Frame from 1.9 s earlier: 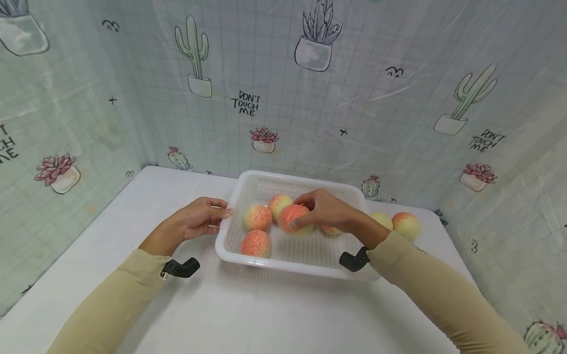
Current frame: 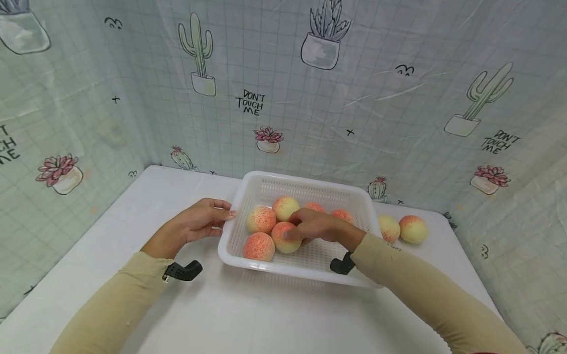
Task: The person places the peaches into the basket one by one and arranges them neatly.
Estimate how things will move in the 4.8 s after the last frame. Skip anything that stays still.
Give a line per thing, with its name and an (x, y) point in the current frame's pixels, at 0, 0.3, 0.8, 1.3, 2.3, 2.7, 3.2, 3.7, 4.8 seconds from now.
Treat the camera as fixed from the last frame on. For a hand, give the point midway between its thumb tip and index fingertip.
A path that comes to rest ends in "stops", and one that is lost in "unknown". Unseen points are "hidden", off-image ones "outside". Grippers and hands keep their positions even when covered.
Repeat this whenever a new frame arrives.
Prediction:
yellow peach with red blush: (413, 229) (413, 229) (413, 229) (413, 229) (413, 229) (413, 229) (414, 226) (415, 225) (425, 220)
right hand: (282, 236) (283, 236) (286, 229) (300, 212) (399, 194) (419, 213) (412, 225) (411, 225) (419, 219)

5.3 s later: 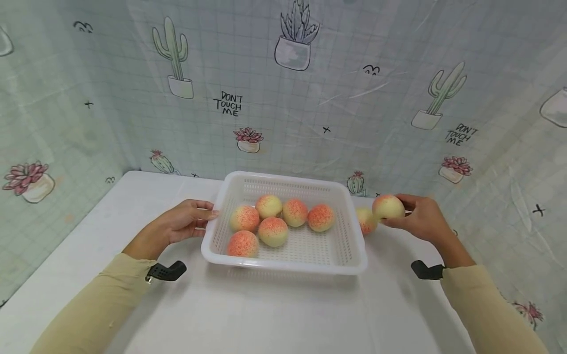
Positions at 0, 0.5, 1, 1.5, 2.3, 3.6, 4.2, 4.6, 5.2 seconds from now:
yellow peach with red blush: (388, 209) (375, 212) (363, 214) (350, 218) (327, 222) (300, 236) (294, 240) (291, 244) (291, 248)
right hand: (385, 210) (375, 212) (362, 216) (348, 220) (325, 226) (298, 240) (291, 243) (288, 248) (289, 254)

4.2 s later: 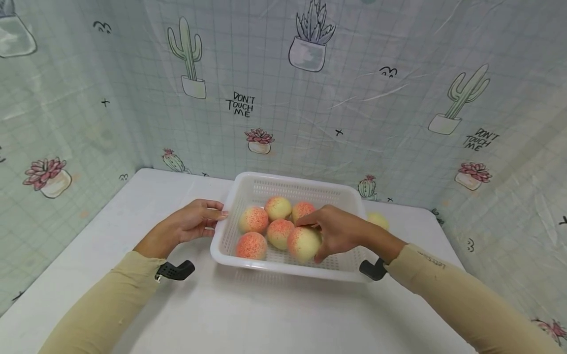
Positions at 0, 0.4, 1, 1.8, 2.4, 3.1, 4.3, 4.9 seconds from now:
right hand: (301, 247) (298, 252) (299, 258) (300, 255) (324, 221) (373, 201) (372, 222) (371, 224)

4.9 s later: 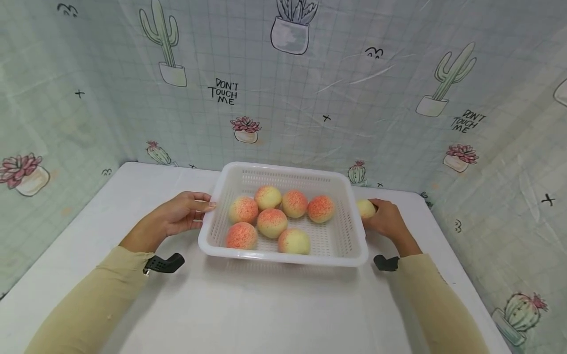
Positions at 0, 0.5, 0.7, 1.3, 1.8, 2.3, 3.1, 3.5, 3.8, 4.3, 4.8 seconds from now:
pale yellow peach: (365, 210) (370, 208) (373, 207) (378, 204) (381, 201) (375, 202) (361, 205) (352, 216) (345, 221) (338, 227) (333, 232)
right hand: (361, 211) (364, 209) (368, 208) (375, 204) (377, 199) (369, 201) (355, 204) (346, 215) (338, 222) (331, 229) (327, 234)

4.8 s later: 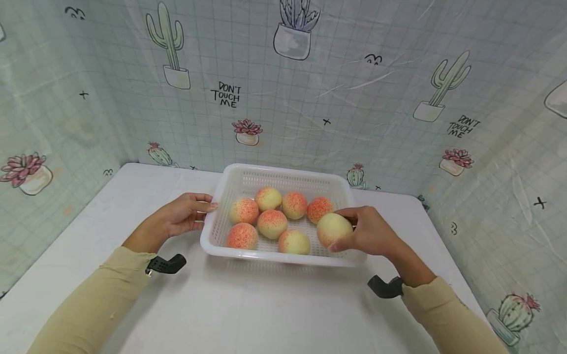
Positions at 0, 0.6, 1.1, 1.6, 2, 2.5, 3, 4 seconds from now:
pale yellow peach: (334, 231) (330, 232) (327, 232) (325, 231) (322, 231) (322, 233) (321, 234) (321, 241)
right hand: (327, 234) (324, 235) (321, 235) (319, 233) (315, 234) (316, 235) (316, 237) (315, 240)

